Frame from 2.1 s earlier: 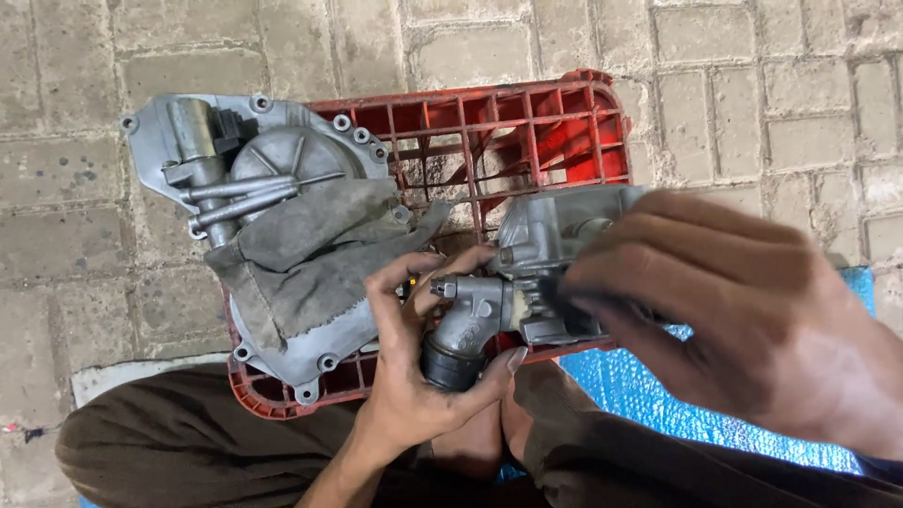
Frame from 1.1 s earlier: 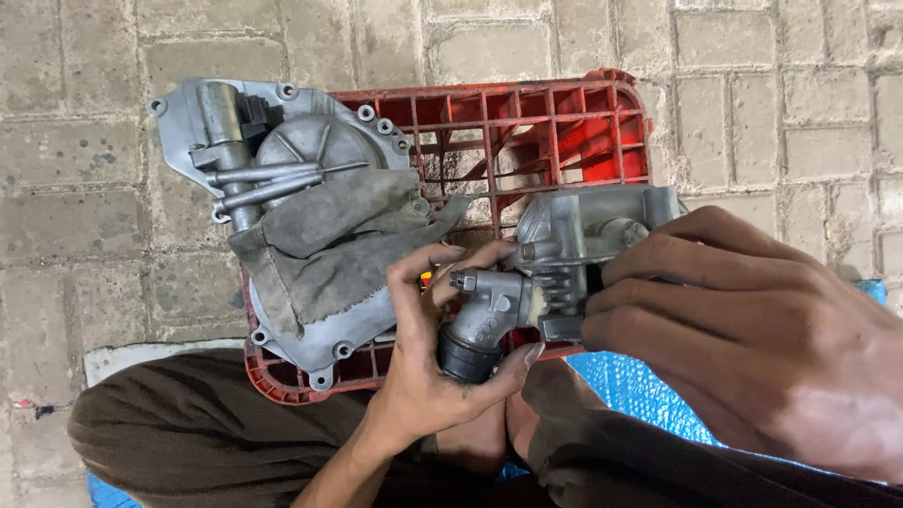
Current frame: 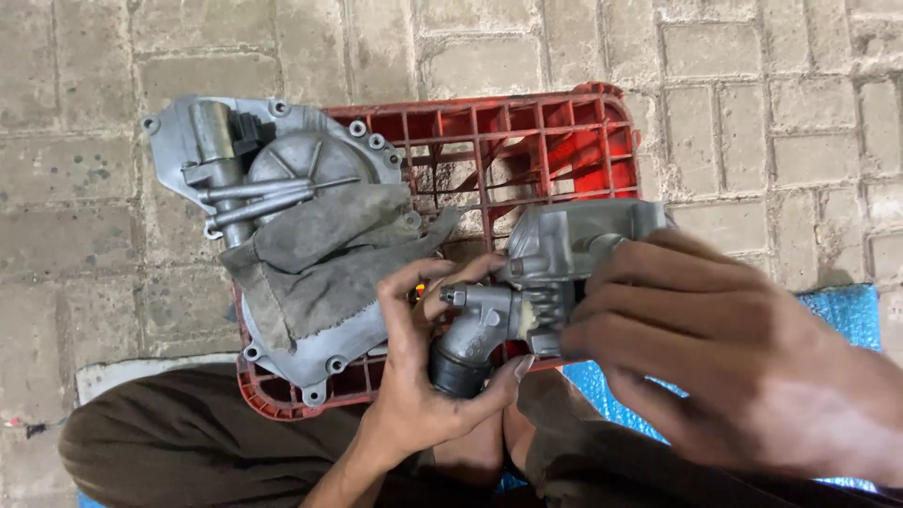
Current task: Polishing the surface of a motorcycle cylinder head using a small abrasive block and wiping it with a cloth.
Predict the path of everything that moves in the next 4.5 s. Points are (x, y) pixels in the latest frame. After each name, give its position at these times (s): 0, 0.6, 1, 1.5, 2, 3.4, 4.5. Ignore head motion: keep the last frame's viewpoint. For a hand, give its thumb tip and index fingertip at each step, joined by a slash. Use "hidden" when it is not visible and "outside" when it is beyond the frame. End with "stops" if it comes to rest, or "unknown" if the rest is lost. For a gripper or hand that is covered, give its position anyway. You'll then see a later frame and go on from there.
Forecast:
grey metal cylinder head with intake pipe: (571, 279) (570, 282) (574, 284) (577, 287) (583, 270) (593, 280) (573, 275)
small black abrasive tool: (580, 299) (588, 300) (595, 346) (732, 264) (711, 179) (685, 312) (672, 301)
left hand: (517, 372)/(445, 268) (517, 375)/(444, 268) (519, 376)/(444, 270) (520, 378)/(453, 277) (529, 390)/(460, 279) (598, 437)/(475, 346) (575, 416)/(478, 334)
right hand: (609, 357)/(586, 352) (619, 352)/(601, 341) (614, 356)/(593, 347) (757, 270)/(771, 255) (729, 186)/(754, 163) (677, 313)/(699, 308) (653, 289)/(678, 293)

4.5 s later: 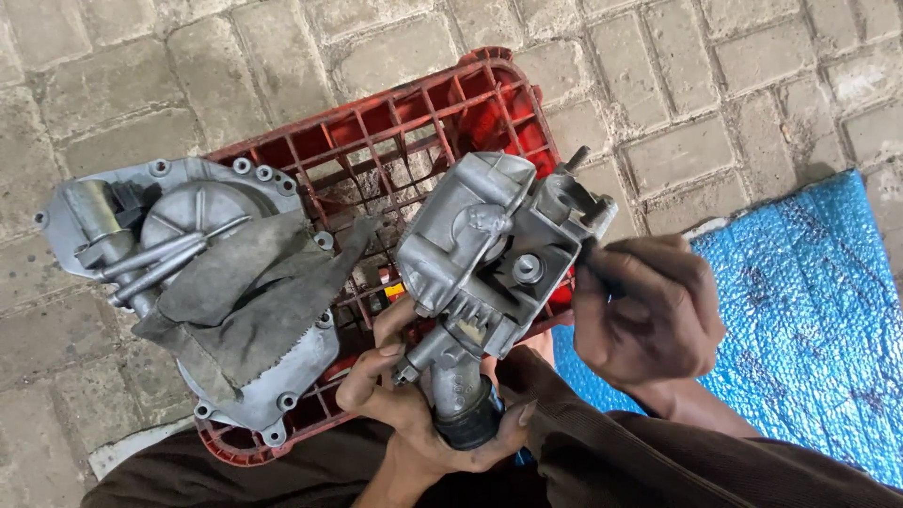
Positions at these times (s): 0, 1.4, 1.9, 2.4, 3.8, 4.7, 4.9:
small black abrasive tool: (601, 268) (600, 238) (599, 273) (581, 317) (623, 245) (610, 256) (613, 241)
right hand: (584, 260)/(603, 260) (596, 243)/(598, 251) (569, 265)/(578, 276) (556, 308)/(556, 313) (590, 240)/(597, 248) (609, 244)/(613, 258) (589, 251)/(618, 256)

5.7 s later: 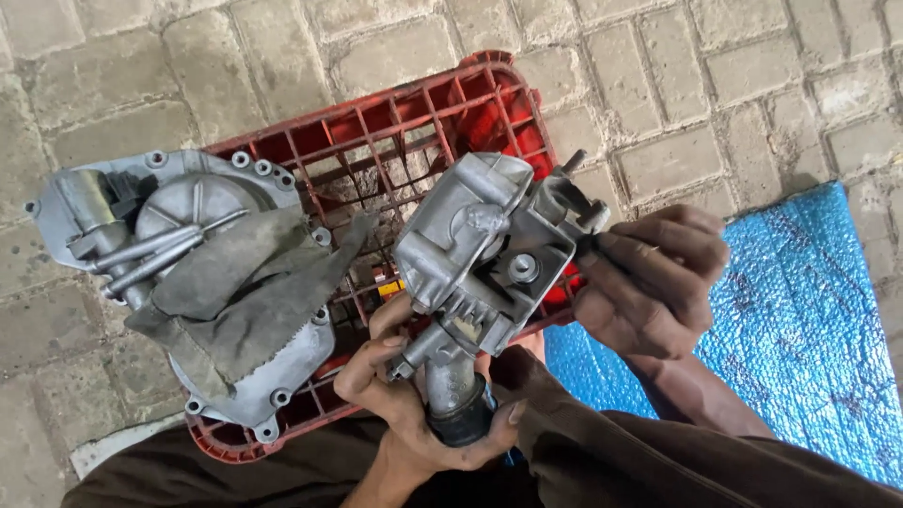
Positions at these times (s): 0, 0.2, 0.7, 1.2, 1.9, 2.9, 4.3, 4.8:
small black abrasive tool: (601, 255) (603, 262) (553, 313) (532, 333) (559, 334) (567, 332) (605, 252) (589, 241)
right hand: (575, 264)/(583, 263) (570, 281)/(578, 271) (540, 330)/(538, 322) (519, 353)/(523, 352) (516, 356)/(510, 350) (564, 305)/(571, 330) (611, 252)/(598, 255) (606, 240)/(588, 246)

